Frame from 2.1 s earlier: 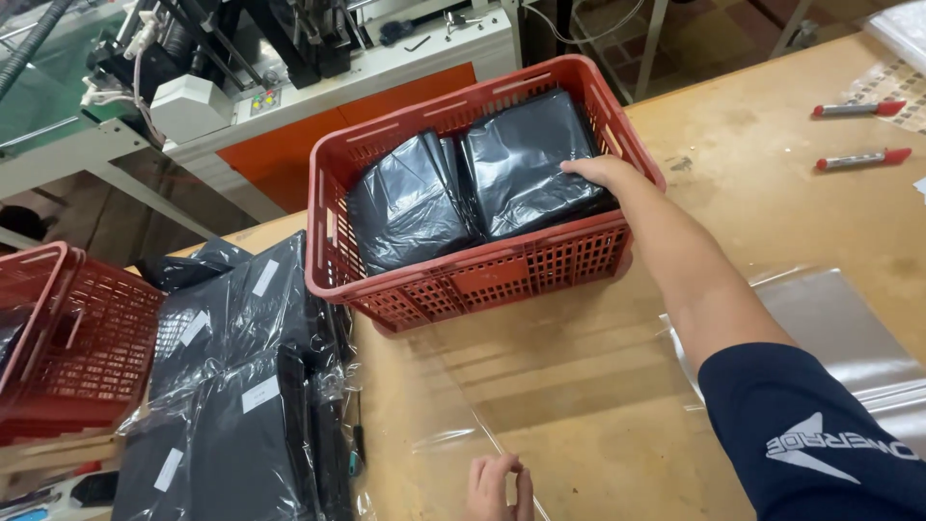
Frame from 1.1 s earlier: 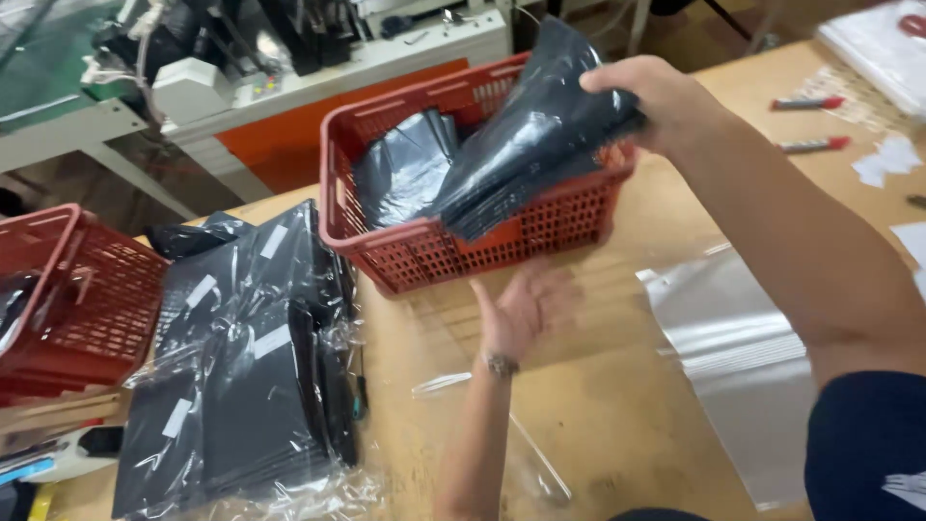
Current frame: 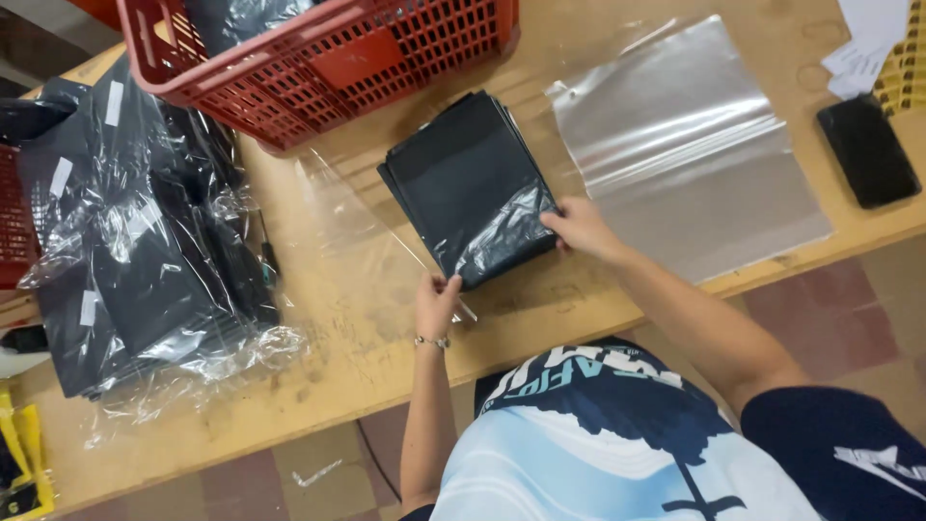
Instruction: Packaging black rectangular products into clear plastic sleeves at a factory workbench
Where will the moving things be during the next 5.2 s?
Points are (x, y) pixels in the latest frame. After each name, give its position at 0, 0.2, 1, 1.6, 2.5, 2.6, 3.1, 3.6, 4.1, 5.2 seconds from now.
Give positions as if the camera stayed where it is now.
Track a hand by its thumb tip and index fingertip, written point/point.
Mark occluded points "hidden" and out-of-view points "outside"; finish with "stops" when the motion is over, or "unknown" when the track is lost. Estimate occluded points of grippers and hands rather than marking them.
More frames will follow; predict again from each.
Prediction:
stack of folded black plastic bags: (470, 188) (469, 189) (470, 185) (473, 184) (483, 194) (487, 192) (494, 197) (503, 273) stops
clear plastic sleeve: (379, 232) (379, 232) (379, 232) (379, 232) (379, 232) (379, 232) (379, 232) (356, 258) (344, 260) (313, 330)
left hand: (457, 278)/(447, 282) (447, 275)/(443, 277) (465, 289)/(456, 274) (466, 292)/(456, 271) (481, 296)/(458, 265) (491, 276)/(454, 247) (448, 190)/(428, 205) (383, 289)/(377, 290) (344, 319)/(344, 318) (323, 295)/(301, 299)
right hand: (540, 219)/(550, 224) (542, 222)/(559, 221) (541, 221)/(552, 206) (539, 231)/(551, 224) (542, 220)/(546, 204) (527, 192)/(531, 187) (490, 160)/(506, 143) (501, 242)/(522, 216) (448, 280)/(431, 244) (323, 334)/(280, 297)

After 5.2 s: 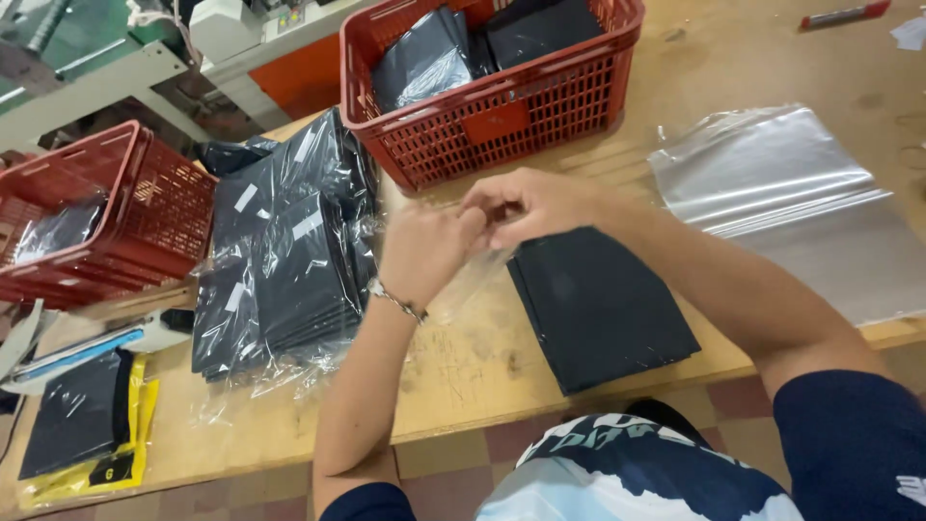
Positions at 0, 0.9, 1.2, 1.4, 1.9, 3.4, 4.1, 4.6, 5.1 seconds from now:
clear plastic sleeve: (466, 268) (547, 182) (552, 129) (586, 123) (584, 238) (577, 248) (570, 184) (551, 199) (548, 213)
left hand: (485, 234)/(466, 236) (523, 115)/(479, 114) (472, 66)/(435, 94) (467, 144)/(463, 144) (571, 347)/(577, 353) (551, 324)/(556, 322) (517, 267)/(509, 269) (509, 270)/(513, 267) (525, 286)/(520, 288)
right hand: (491, 249)/(461, 218) (545, 115)/(579, 103) (590, 42)/(598, 40) (702, 56)/(689, 84) (672, 302)/(669, 309) (659, 280)/(659, 275) (643, 152)/(656, 154) (614, 216)/(597, 211) (604, 236)/(601, 235)

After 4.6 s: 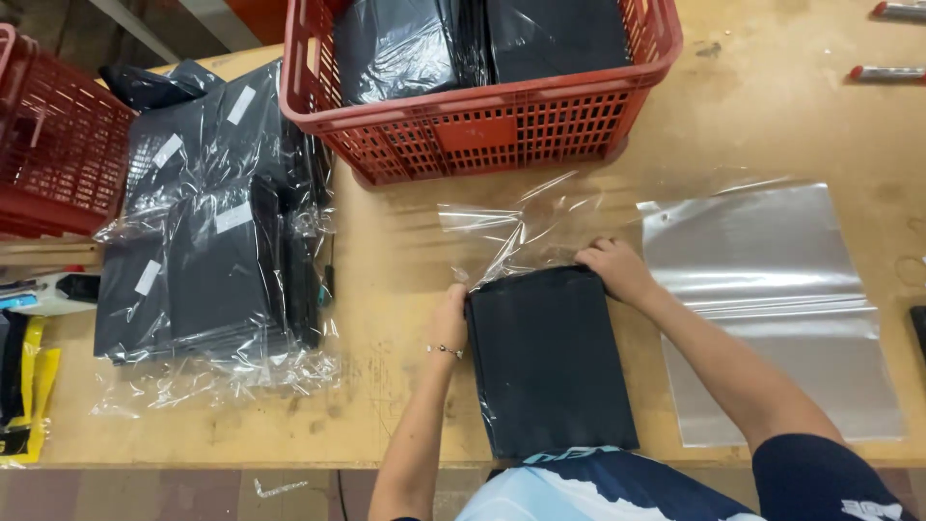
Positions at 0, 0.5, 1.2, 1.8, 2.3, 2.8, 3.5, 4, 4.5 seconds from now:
stack of folded black plastic bags: (551, 362) (551, 370) (547, 363) (546, 357) (548, 358) (549, 361) (541, 362) (555, 383) (509, 322)
clear plastic sleeve: (524, 239) (519, 246) (520, 247) (522, 238) (529, 249) (532, 260) (530, 309) (548, 345) (484, 273)
left hand: (464, 303)/(468, 301) (481, 312)/(476, 312) (471, 317)/(470, 313) (481, 308)/(463, 310) (464, 341)/(466, 335) (469, 337)/(463, 339) (470, 402)/(467, 401) (443, 400)/(449, 427) (341, 336)/(349, 382)
right hand: (589, 265)/(572, 255) (574, 284)/(571, 281) (599, 296)/(598, 291) (581, 280)/(597, 283) (608, 294)/(614, 297) (593, 293)/(576, 298) (615, 361)/(615, 347) (643, 347)/(653, 363) (602, 179)/(615, 184)

